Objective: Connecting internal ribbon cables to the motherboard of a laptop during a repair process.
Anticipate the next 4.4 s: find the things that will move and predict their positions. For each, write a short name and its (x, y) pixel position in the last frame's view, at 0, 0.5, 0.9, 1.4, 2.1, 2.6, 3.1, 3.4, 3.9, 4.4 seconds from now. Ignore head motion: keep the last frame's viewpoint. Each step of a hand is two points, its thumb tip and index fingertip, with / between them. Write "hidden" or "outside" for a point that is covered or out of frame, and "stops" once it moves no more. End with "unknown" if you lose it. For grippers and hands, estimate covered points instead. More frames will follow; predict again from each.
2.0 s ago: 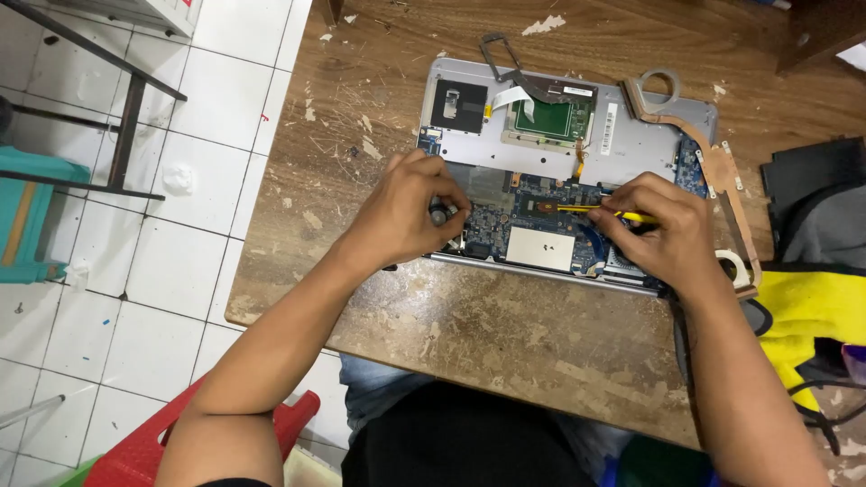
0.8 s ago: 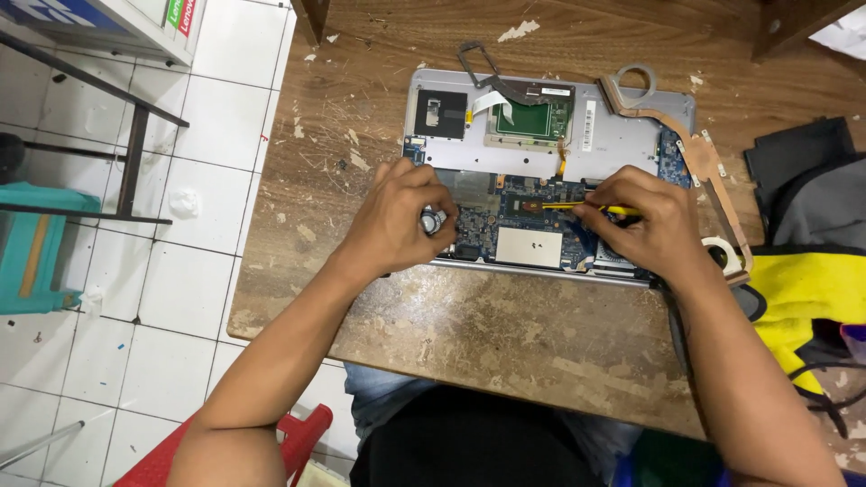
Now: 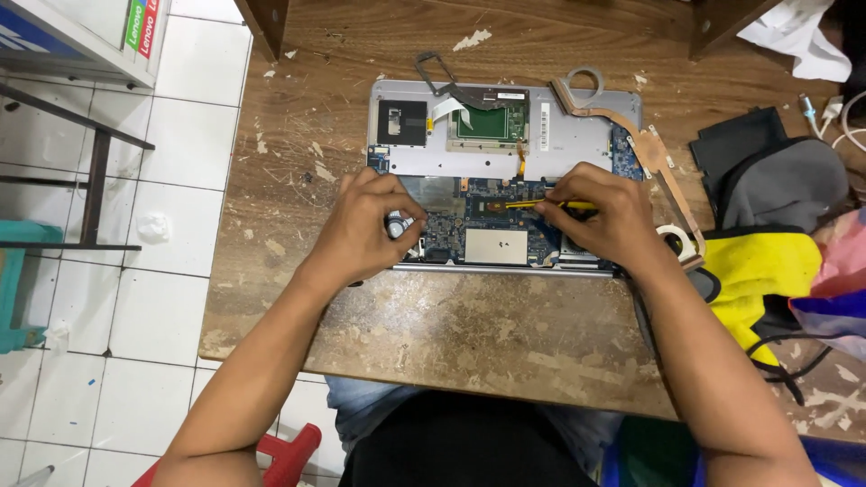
left hand: (416, 229)/(420, 225) (415, 226)/(420, 223) (414, 225)/(421, 223) (410, 230)/(420, 211) (410, 223)/(416, 220) (412, 222)/(415, 220) (413, 231)/(414, 222) (413, 230)/(413, 226) (414, 226)/(417, 225) (461, 216)/(466, 204)

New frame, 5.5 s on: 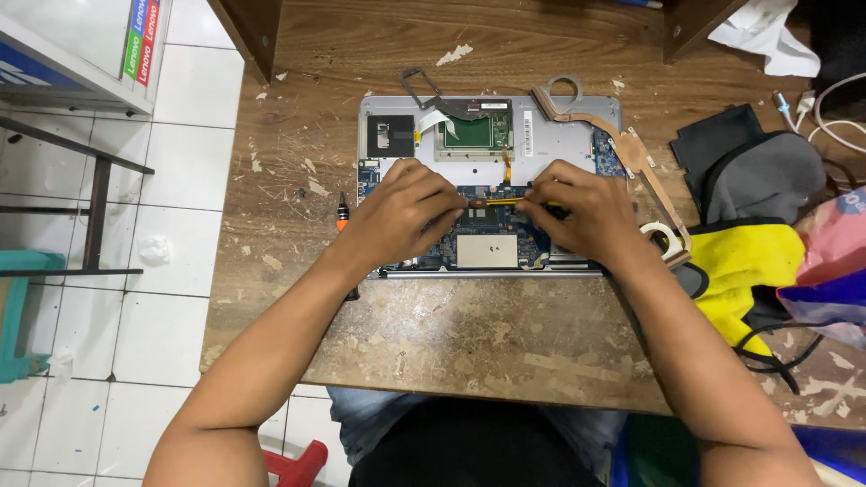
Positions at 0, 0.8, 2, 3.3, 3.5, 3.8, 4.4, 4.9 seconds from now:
small copper shim: (478, 203) (480, 203) (485, 190) (481, 204) (473, 207) (486, 210) (493, 191) (495, 191)
left hand: (461, 210)/(461, 208) (459, 214)/(461, 209) (451, 222)/(461, 221) (453, 205)/(453, 204) (455, 209)/(447, 209) (465, 209)/(458, 209) (480, 239)/(479, 220) (474, 228)/(467, 220)
right hand: (521, 202)/(533, 209) (524, 200)/(538, 208) (526, 191)/(538, 194) (522, 200)/(534, 203) (517, 200)/(528, 208) (527, 198)/(544, 208) (532, 187)/(547, 193) (536, 188)/(548, 193)

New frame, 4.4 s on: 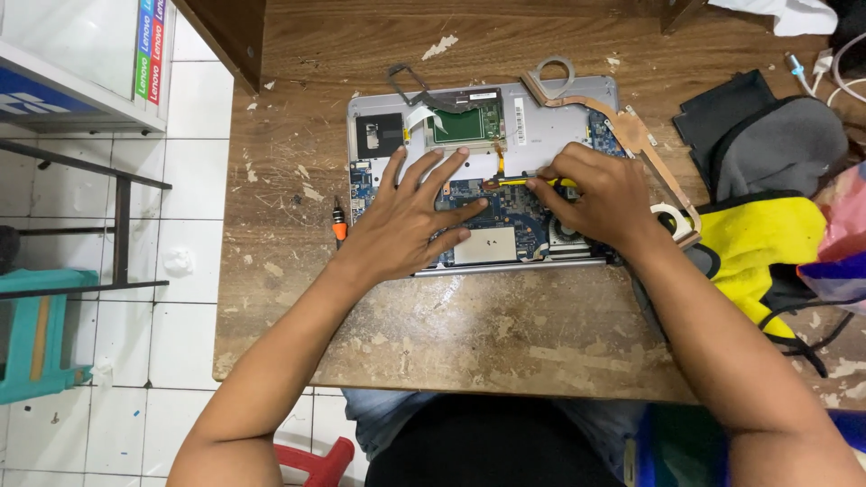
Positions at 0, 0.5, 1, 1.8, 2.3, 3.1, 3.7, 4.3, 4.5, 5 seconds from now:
yellow tweezers: (537, 181) (540, 181) (540, 181) (533, 189) (526, 194) (514, 199) (525, 195) (517, 200) (513, 205) (509, 204)
small copper shim: (489, 184) (490, 183) (490, 184) (485, 195) (478, 200) (465, 204) (475, 204) (467, 210) stops
left hand: (475, 234)/(475, 215) (469, 223)/(463, 215) (463, 222)/(451, 219) (446, 211)/(443, 203) stops
right hand: (529, 177)/(544, 182) (532, 178)/(545, 182) (531, 178)/(545, 181) (527, 186)/(541, 191) (522, 193)/(537, 200) (510, 195)/(524, 208) (519, 195)/(533, 202) (511, 199)/(523, 206) (504, 205)/(520, 213) (503, 202)/(518, 211)

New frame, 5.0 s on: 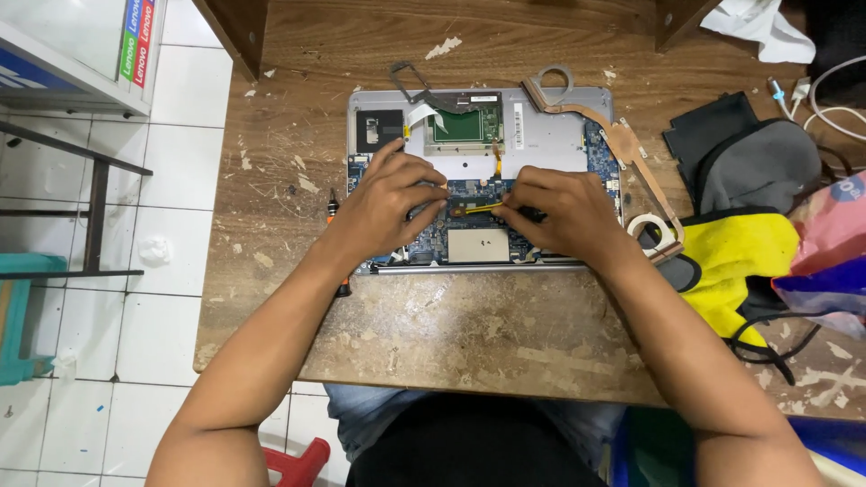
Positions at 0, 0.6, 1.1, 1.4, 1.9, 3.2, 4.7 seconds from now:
yellow tweezers: (505, 206) (528, 204) (533, 204) (519, 206) (513, 200) (529, 189) (535, 195)
small copper shim: (457, 212) (481, 214) (487, 213) (471, 214) (463, 203) (479, 195) (486, 199)
right hand: (498, 203)/(513, 213) (524, 205)/(536, 210) (530, 207)/(545, 208) (515, 208)/(527, 213) (506, 201)/(522, 209) (518, 193)/(537, 198) (528, 199)/(544, 203)

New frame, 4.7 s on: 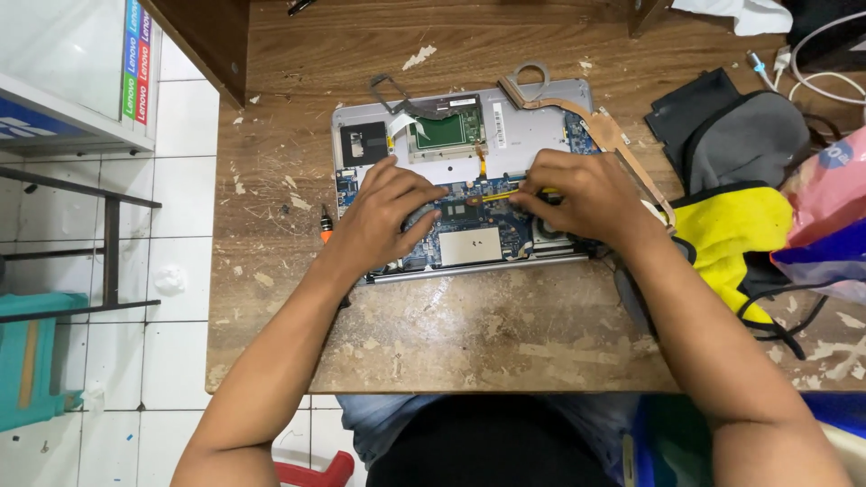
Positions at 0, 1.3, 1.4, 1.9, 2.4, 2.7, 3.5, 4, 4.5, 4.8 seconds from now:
yellow tweezers: (521, 192) (522, 200) (519, 202) (509, 207) (493, 211) (490, 210) (488, 202) (491, 203) (498, 206) (495, 211)
small copper shim: (474, 200) (475, 212) (471, 213) (462, 218) (444, 222) (442, 219) (442, 207) (445, 208) (450, 213) (447, 221)
right hand: (514, 196)/(531, 199) (517, 204)/(530, 207) (517, 207)/(530, 211) (504, 213)/(518, 219) (484, 214)/(499, 220) (481, 206)/(496, 216) (482, 198)/(497, 210) (488, 202)/(500, 210) (492, 204)/(504, 211) (487, 213)/(500, 221)

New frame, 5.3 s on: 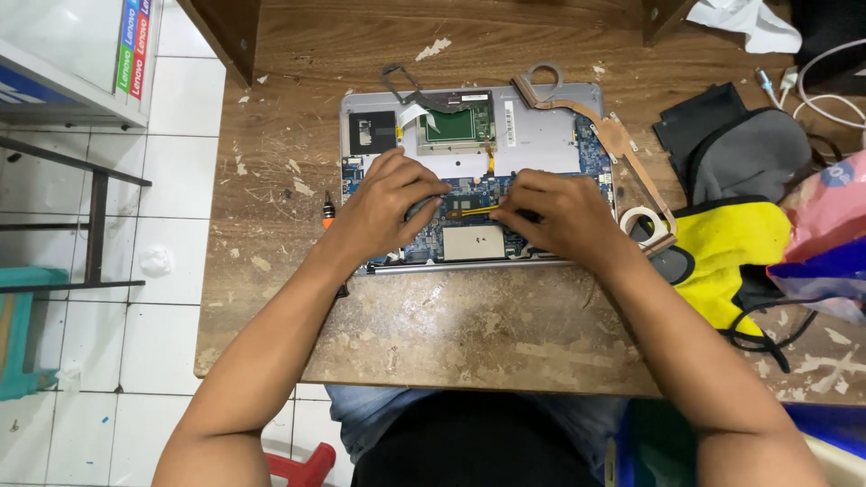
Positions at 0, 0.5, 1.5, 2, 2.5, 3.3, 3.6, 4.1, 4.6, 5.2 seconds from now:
yellow tweezers: (502, 208) (508, 197) (523, 198) (514, 200) (504, 204) (500, 198) (499, 201) (515, 197) (514, 196) (496, 201)
small copper shim: (453, 214) (460, 205) (475, 204) (465, 203) (456, 205) (452, 197) (451, 203) (467, 200) (465, 199) (448, 203)
right hand: (496, 207)/(508, 216) (503, 197)/(514, 198) (521, 198)/(534, 202) (512, 201)/(524, 206) (500, 203)/(509, 209) (496, 198)/(504, 205) (497, 199)/(504, 205) (512, 196)/(525, 202) (508, 195)/(523, 202) (491, 197)/(501, 208)

